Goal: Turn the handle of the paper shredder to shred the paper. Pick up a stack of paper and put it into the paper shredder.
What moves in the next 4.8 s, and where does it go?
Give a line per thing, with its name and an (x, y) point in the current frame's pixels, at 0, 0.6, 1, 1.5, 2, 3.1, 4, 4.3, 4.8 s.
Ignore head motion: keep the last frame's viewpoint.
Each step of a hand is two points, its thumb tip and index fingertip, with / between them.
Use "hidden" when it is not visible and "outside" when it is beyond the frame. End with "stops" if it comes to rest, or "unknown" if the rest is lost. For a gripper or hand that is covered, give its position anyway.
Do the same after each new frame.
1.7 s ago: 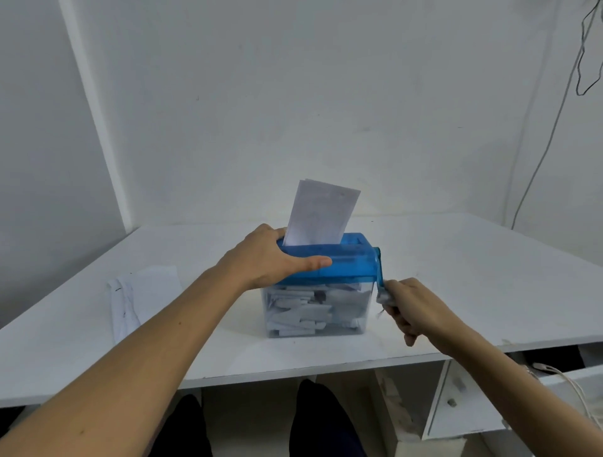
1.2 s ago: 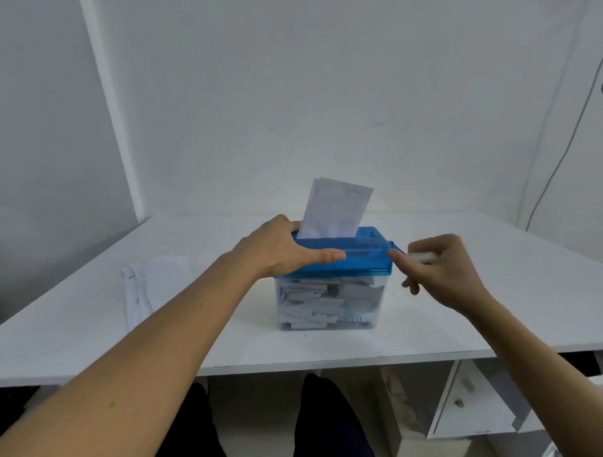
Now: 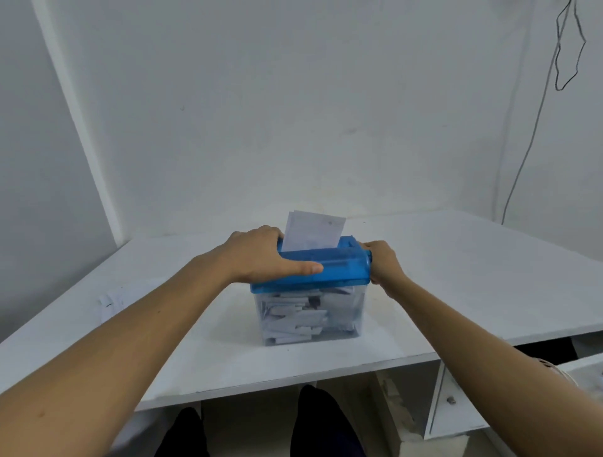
blue shredder crank handle: (367, 254) (368, 267) (372, 276) (374, 237) (373, 257) (372, 254) hidden hidden hidden
folded white paper sheets: (313, 232) (312, 229) (312, 234) (318, 243) (307, 248) hidden hidden hidden hidden
folded white paper sheets: (143, 291) (143, 291) (143, 291) (143, 291) (143, 291) (143, 291) (143, 291) (143, 291) (149, 318)
left hand: (322, 267)/(292, 246) (335, 267)/(307, 234) (337, 271)/(308, 244) (337, 271)/(315, 249) (332, 269)/(307, 238) (333, 264)/(310, 240) (120, 287)/(121, 284) (123, 329)/(120, 313) (119, 335)/(128, 313)
right hand: (351, 244)/(355, 264) (351, 287)/(344, 270) (371, 310)/(385, 302) (345, 198)/(373, 216) (361, 245)/(366, 270) (349, 236)/(354, 250) (166, 230)/(168, 231) (145, 310)/(187, 297) (174, 316)/(189, 300)

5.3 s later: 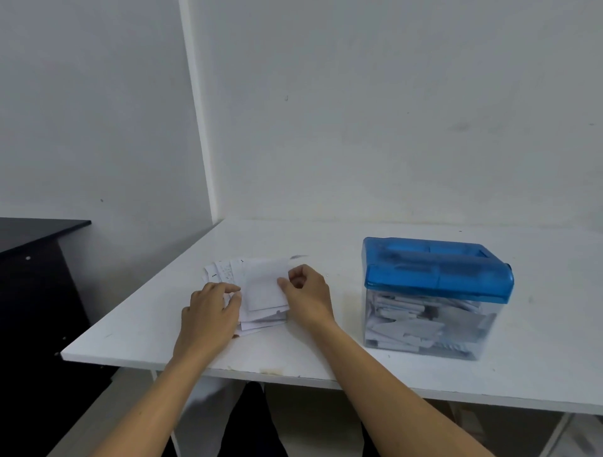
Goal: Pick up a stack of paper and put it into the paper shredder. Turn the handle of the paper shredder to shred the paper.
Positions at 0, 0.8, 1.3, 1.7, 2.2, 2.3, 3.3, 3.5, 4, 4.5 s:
manual paper shredder with blue lid and clear bin: (433, 297) (433, 297) (433, 297) (433, 297) (433, 297) (433, 297) (437, 298) (438, 298) (453, 306) (446, 304)
blue shredder crank handle: hidden hidden hidden hidden hidden hidden (501, 297) (510, 298) (535, 274) (508, 260)
folded white paper sheets: (267, 285) (313, 181) (419, 213) (422, 222) (421, 235) (420, 237) (424, 242) (428, 241) (438, 242) (441, 246)
left hand: (234, 291)/(238, 289) (290, 176)/(303, 168) (393, 220)/(401, 207) (393, 231)/(400, 213) (397, 238)/(405, 231) (396, 241)/(402, 232) (444, 257)/(405, 245) (449, 260)/(415, 246) (453, 263)/(414, 240) (451, 264)/(420, 251)
right hand: (281, 276)/(287, 278) (327, 184)/(326, 168) (426, 215)/(425, 213) (428, 232)/(429, 228) (495, 224)/(481, 214) (545, 264)/(521, 234) (476, 317)/(489, 320) (497, 332)/(521, 333) (530, 279)/(591, 269) (476, 223)/(496, 239)

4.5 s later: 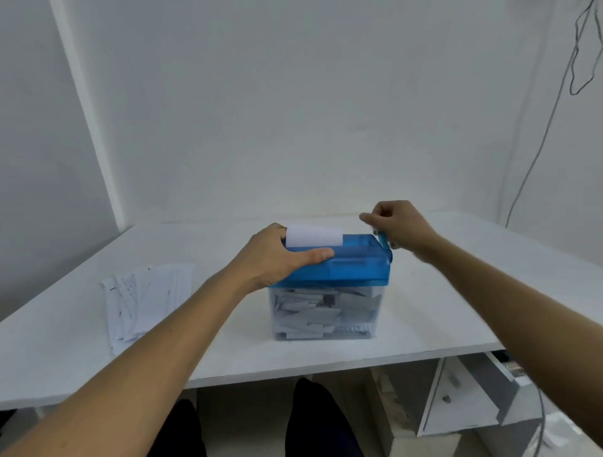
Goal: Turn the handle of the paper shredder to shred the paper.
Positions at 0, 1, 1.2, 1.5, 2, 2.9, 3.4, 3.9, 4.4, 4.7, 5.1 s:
manual paper shredder with blue lid and clear bin: (328, 287) (326, 289) (329, 289) (332, 291) (335, 289) (342, 293) (345, 291) (348, 290) (345, 290) stops
blue shredder crank handle: (384, 243) (394, 252) (397, 241) (385, 243) (390, 277) (403, 255) (405, 286) (417, 251) (394, 239) (392, 239) (392, 243)
folded white paper sheets: (314, 236) (320, 215) (327, 201) (328, 208) (328, 216) (342, 231) (341, 235) (343, 238) (339, 243) stops
left hand: (332, 252)/(309, 243) (343, 256)/(302, 241) (342, 262)/(305, 238) (340, 265)/(308, 237) (345, 255)/(313, 249) (358, 264)/(321, 242) (355, 261)/(325, 250) (359, 263)/(324, 238) (360, 265)/(324, 234) (374, 255)/(345, 228) (374, 255)/(345, 237)
right hand: (360, 214)/(375, 226) (388, 246)/(418, 278) (389, 205)/(402, 234) (364, 201)/(373, 223) (383, 275)/(383, 297) (380, 232)/(389, 250) (403, 270)/(399, 307) (424, 210)/(419, 255) (383, 198)/(384, 225) (399, 201)/(385, 227) (388, 225)/(388, 242)

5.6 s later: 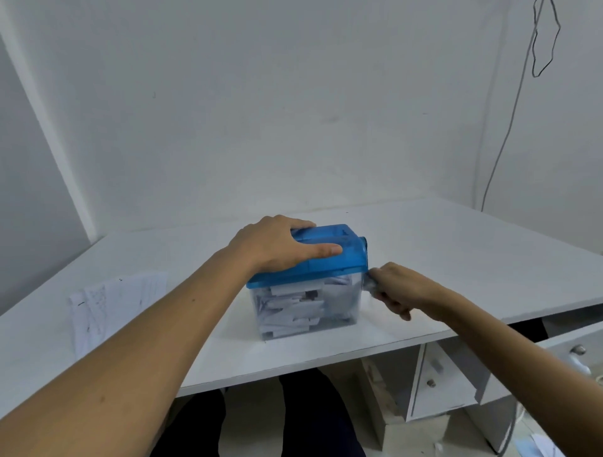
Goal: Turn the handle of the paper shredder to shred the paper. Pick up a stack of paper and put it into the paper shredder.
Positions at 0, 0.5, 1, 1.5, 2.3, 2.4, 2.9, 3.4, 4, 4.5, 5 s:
blue shredder crank handle: (366, 268) (358, 227) (367, 249) hidden hidden hidden hidden hidden hidden hidden hidden
folded white paper sheets with printed lines: (138, 296) (138, 296) (138, 296) (138, 296) (138, 296) (138, 296) (135, 306) (139, 312) (147, 305) (137, 303) (134, 279)
left hand: (341, 245)/(314, 226) (339, 247)/(315, 224) (338, 243)/(317, 224) (260, 213)/(266, 195) (100, 320)/(99, 309) (100, 323)/(107, 304) (98, 325)/(115, 308) (112, 323)/(121, 316) (133, 298)/(118, 300) (104, 304)/(103, 329) (103, 269)/(128, 268)
right hand: (367, 273)/(377, 294) (343, 196)/(347, 223) (349, 247)/(352, 255) (299, 195)/(305, 203) (120, 314)/(174, 300) (123, 321)/(179, 293) (149, 322)/(168, 288) (160, 318)/(165, 280) (183, 287)/(186, 283) (176, 281)/(183, 294) (149, 263)/(150, 276)

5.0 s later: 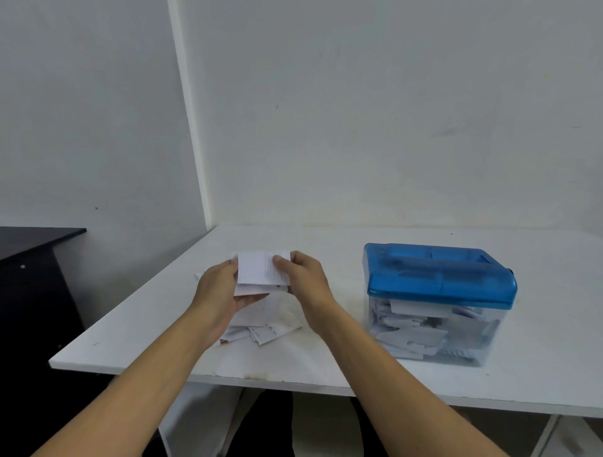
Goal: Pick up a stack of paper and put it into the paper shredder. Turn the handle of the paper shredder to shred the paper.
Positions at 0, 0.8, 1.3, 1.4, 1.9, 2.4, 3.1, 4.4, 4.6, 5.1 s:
blue shredder crank handle: hidden hidden hidden hidden hidden hidden (503, 290) (515, 263) (506, 265) (502, 283)
folded white paper sheets with printed lines: (262, 271) (363, 172) (419, 231) (421, 233) (422, 237) (421, 239) (417, 239) (429, 247) (428, 249) (434, 251)
left hand: (238, 258)/(256, 260) (340, 161)/(357, 158) (394, 240)/(396, 232) (395, 242)/(398, 234) (397, 244)/(391, 248) (404, 245)/(409, 235) (396, 246)/(398, 231) (456, 273)/(417, 251) (454, 272)/(420, 249) (459, 280)/(426, 251)
right hand: (274, 259)/(275, 271) (377, 191)/(375, 193) (425, 241)/(428, 245) (427, 243)/(428, 245) (432, 240)/(430, 237) (462, 220)/(451, 221) (462, 323)/(464, 278) (504, 233)/(537, 241) (473, 208)/(501, 228) (465, 284)/(468, 291)

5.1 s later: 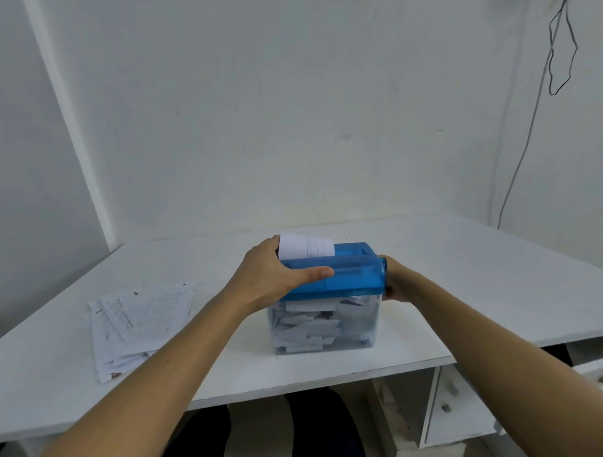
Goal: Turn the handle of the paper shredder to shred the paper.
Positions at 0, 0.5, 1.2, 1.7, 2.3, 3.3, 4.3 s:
manual paper shredder with blue lid and clear bin: (326, 298) (327, 299) (328, 303) (329, 302) (327, 303) (284, 289) (267, 296)
blue shredder crank handle: (384, 266) (389, 288) (393, 245) (392, 266) (399, 285) (340, 276) (321, 245)
folded white paper sheets with printed lines: (306, 247) (309, 245) (322, 216) (325, 223) (322, 232) (278, 236) (264, 251)
left hand: (333, 270)/(310, 248) (340, 267)/(303, 251) (336, 276)/(312, 249) (341, 272)/(308, 249) (340, 272)/(304, 261) (294, 255)/(274, 239) (271, 273)/(256, 244)
right hand: (358, 271)/(359, 277) (389, 283)/(390, 322) (378, 191)/(391, 227) (372, 261)/(383, 273) (401, 283)/(403, 318) (340, 265)/(337, 292) (309, 211)/(312, 231)

